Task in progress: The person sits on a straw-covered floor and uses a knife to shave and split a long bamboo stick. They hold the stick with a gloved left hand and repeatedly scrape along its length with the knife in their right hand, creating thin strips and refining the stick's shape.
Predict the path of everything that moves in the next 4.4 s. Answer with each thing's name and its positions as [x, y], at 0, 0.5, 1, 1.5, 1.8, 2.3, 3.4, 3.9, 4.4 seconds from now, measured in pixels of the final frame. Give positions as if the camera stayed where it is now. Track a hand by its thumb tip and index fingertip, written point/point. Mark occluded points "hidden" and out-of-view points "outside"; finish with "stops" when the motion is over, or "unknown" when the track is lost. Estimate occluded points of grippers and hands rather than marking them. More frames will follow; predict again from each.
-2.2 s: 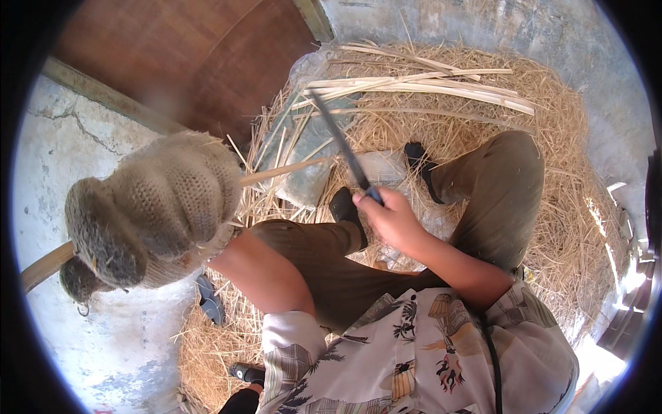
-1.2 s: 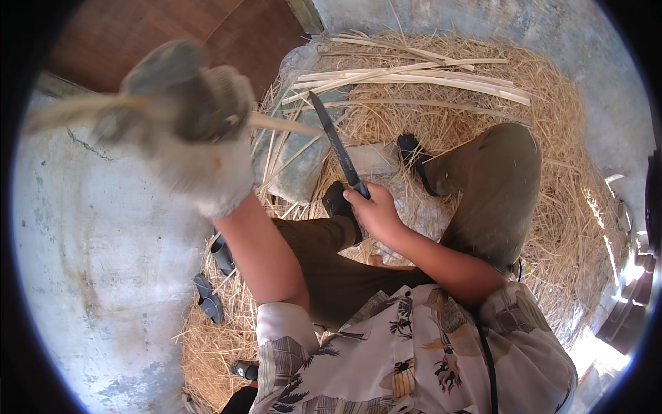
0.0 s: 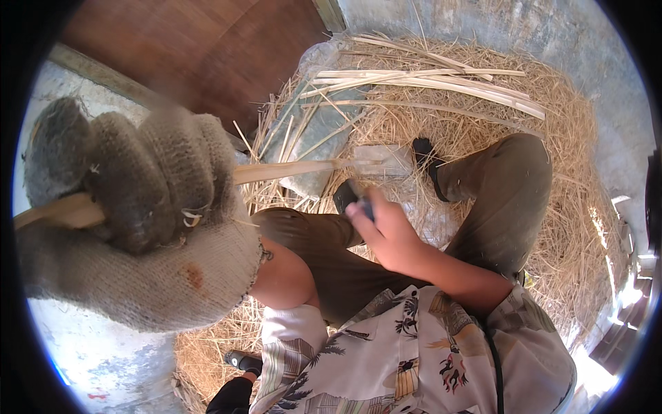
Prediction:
long black knife: [355, 191] [354, 155] [356, 138] [443, 104] [348, 147] [397, 124] [376, 130] [437, 115] [356, 173]
long bamboo strip: [243, 174] [224, 179] [225, 180] [243, 175] [264, 188] [233, 197] [209, 199] [202, 188] [215, 190]
right hand: [358, 206]/[369, 211] [365, 196]/[373, 201] [367, 201]/[374, 215] [394, 178]/[397, 186] [353, 219]/[362, 230] [377, 202]/[381, 214] [374, 200]/[379, 210] [373, 216]/[376, 216] [364, 212]/[374, 218]

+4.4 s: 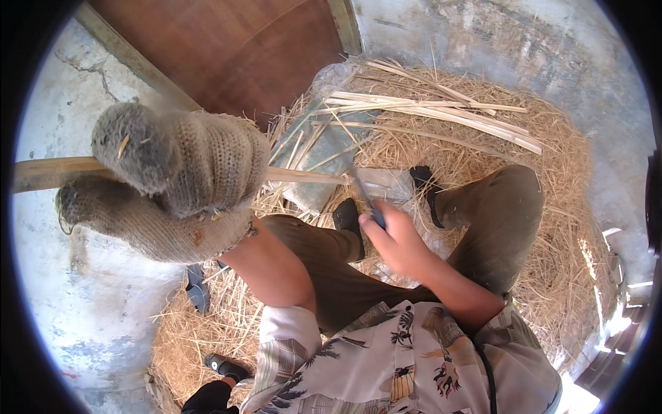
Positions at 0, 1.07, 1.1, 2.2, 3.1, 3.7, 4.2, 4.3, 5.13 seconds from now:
long black knife: [362, 190] [387, 196] [389, 199] [416, 208] [452, 230] [409, 234] [528, 242] [392, 225] [424, 193]
long bamboo strip: [272, 174] [174, 197] [184, 196] [181, 221] [191, 222] [297, 268] [284, 235] [306, 243] [301, 245]
left hand: [65, 212]/[133, 177] [114, 221]/[248, 93] [118, 223]/[254, 98] [104, 256]/[217, 171] [90, 275]/[197, 222] [82, 308]/[197, 213] [82, 265]/[193, 210] [79, 255]/[178, 218] [88, 306]/[183, 275]
right hand: [366, 227]/[374, 234] [401, 241]/[413, 248] [403, 243]/[416, 251] [416, 241]/[422, 248] [418, 255]/[424, 261] [396, 268]/[397, 273] [419, 252]/[422, 262] [395, 253]/[398, 256] [412, 236]/[415, 244]

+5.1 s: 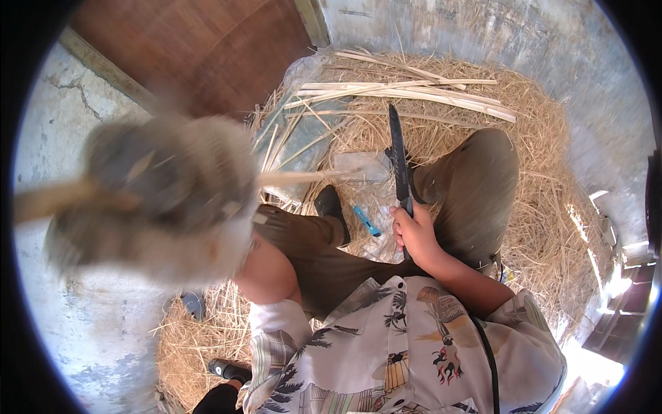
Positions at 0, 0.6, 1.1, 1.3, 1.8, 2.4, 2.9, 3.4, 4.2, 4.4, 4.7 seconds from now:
long black knife: [399, 166] [353, 154] [394, 135] [451, 190] [395, 216] [441, 131] [426, 133] [401, 149] [365, 175] [361, 197] [366, 174]
long bamboo strip: [263, 179] [303, 161] [353, 138] [337, 134] [338, 143] [330, 158] [318, 152] [269, 154] [292, 154] [282, 163] [274, 173]
left hand: [69, 250]/[156, 212] [73, 208]/[156, 178] [89, 202]/[217, 164] [79, 162]/[206, 149] [66, 177]/[215, 137] [89, 176]/[229, 148] [72, 185]/[182, 152] [74, 205]/[148, 191] [85, 231]/[166, 94] [83, 243]/[150, 182] [101, 285]/[162, 235]
right hand: [393, 210]/[396, 217] [368, 207]/[372, 214] [387, 200]/[393, 208] [395, 208]/[395, 209] [393, 218]/[400, 222] [427, 188]/[429, 207] [412, 194]/[412, 202] [389, 209]/[394, 218] [368, 218]/[378, 230] [365, 217]/[375, 229] [374, 214]/[381, 229]

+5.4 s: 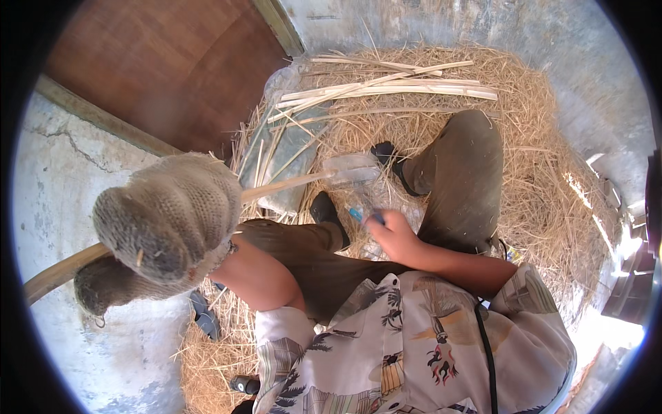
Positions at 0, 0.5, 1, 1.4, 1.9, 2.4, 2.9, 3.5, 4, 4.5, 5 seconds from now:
long black knife: [364, 199] [347, 182] [358, 181] [350, 182] [346, 180] [339, 177] [336, 171] [328, 162] [329, 177] [292, 164] [328, 176]
long bamboo strip: [247, 195] [240, 199] [243, 190] [230, 192] [222, 196] [218, 191] [223, 192] [259, 148] [238, 156] [254, 137] [242, 143]
left hand: [91, 300]/[155, 262] [88, 268]/[124, 248] [92, 266]/[125, 235] [91, 284]/[142, 247] [94, 297]/[153, 261] [87, 273]/[149, 246] [77, 279]/[141, 239] [147, 137]/[214, 75] [88, 212]/[178, 133] [119, 137]/[188, 65] [112, 166]/[167, 94]
right hand: [368, 211]/[377, 222] [366, 221]/[375, 227] [364, 213]/[380, 220] [363, 219]/[374, 223] [355, 207]/[370, 217] [350, 213]/[363, 219] [346, 205]/[356, 215] [326, 180]/[341, 193] [329, 198]/[344, 211] [326, 199]/[336, 210] [330, 195]/[342, 204]

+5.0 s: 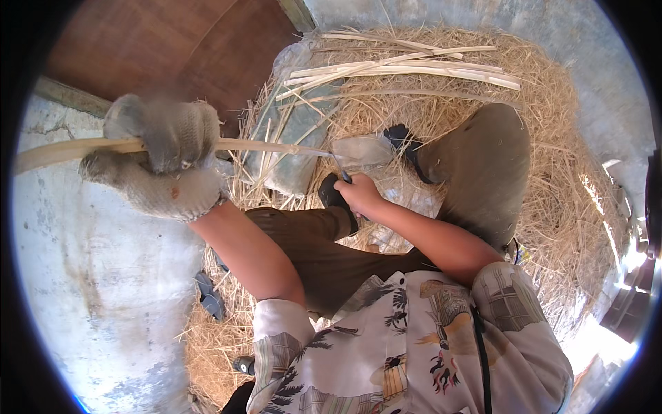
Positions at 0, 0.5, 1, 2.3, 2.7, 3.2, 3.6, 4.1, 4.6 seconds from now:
long black knife: [335, 161] [307, 161] [317, 157] [318, 159] [321, 159] [320, 155] [335, 167] [331, 137] [335, 159]
long bamboo strip: [224, 144] [205, 160] [206, 161] [212, 150] [214, 153] [216, 153] [231, 150] [245, 138] [233, 138]
left hand: [81, 188]/[129, 96] [86, 208]/[90, 190] [86, 205]/[101, 195] [88, 203]/[139, 149] [87, 206]/[133, 156] [85, 209]/[145, 173] [92, 212]/[151, 157] [92, 193]/[167, 144] [80, 194]/[162, 160]
right hand: [337, 182]/[349, 192] [322, 209]/[333, 224] [323, 199]/[339, 209] [324, 209]/[346, 216] [331, 211]/[345, 218] [333, 204]/[346, 213] [335, 184]/[348, 199] [344, 175]/[353, 188] [336, 182]/[350, 194]

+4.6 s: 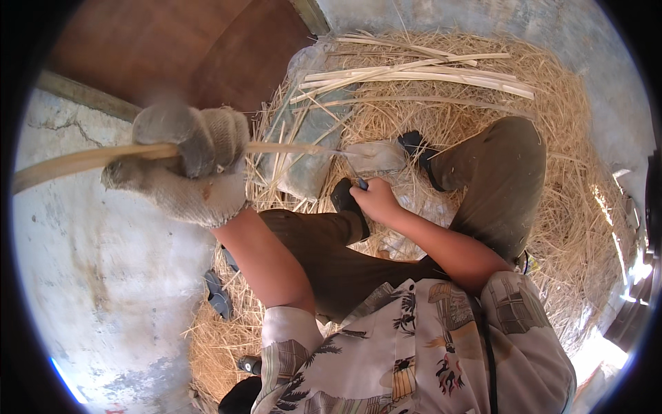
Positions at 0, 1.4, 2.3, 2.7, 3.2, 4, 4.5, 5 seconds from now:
long black knife: [350, 166] [314, 171] [347, 164] [351, 164] [390, 161] [392, 158] [328, 151] [331, 153]
long bamboo strip: [253, 147] [245, 162] [237, 251] [235, 272] [263, 293] [208, 210] [241, 142] [245, 140]
left hand: [96, 197]/[181, 166] [86, 218]/[171, 185] [117, 397]/[144, 398] outside outside [88, 343]/[74, 286] [126, 127]/[174, 106] [122, 125]/[174, 106]
right hand: [349, 188]/[363, 200] [346, 198]/[353, 201] [365, 195]/[374, 202] [353, 186]/[362, 197] [382, 173]/[387, 178] [380, 167]/[382, 175] [334, 185]/[347, 199] [330, 187]/[343, 199]

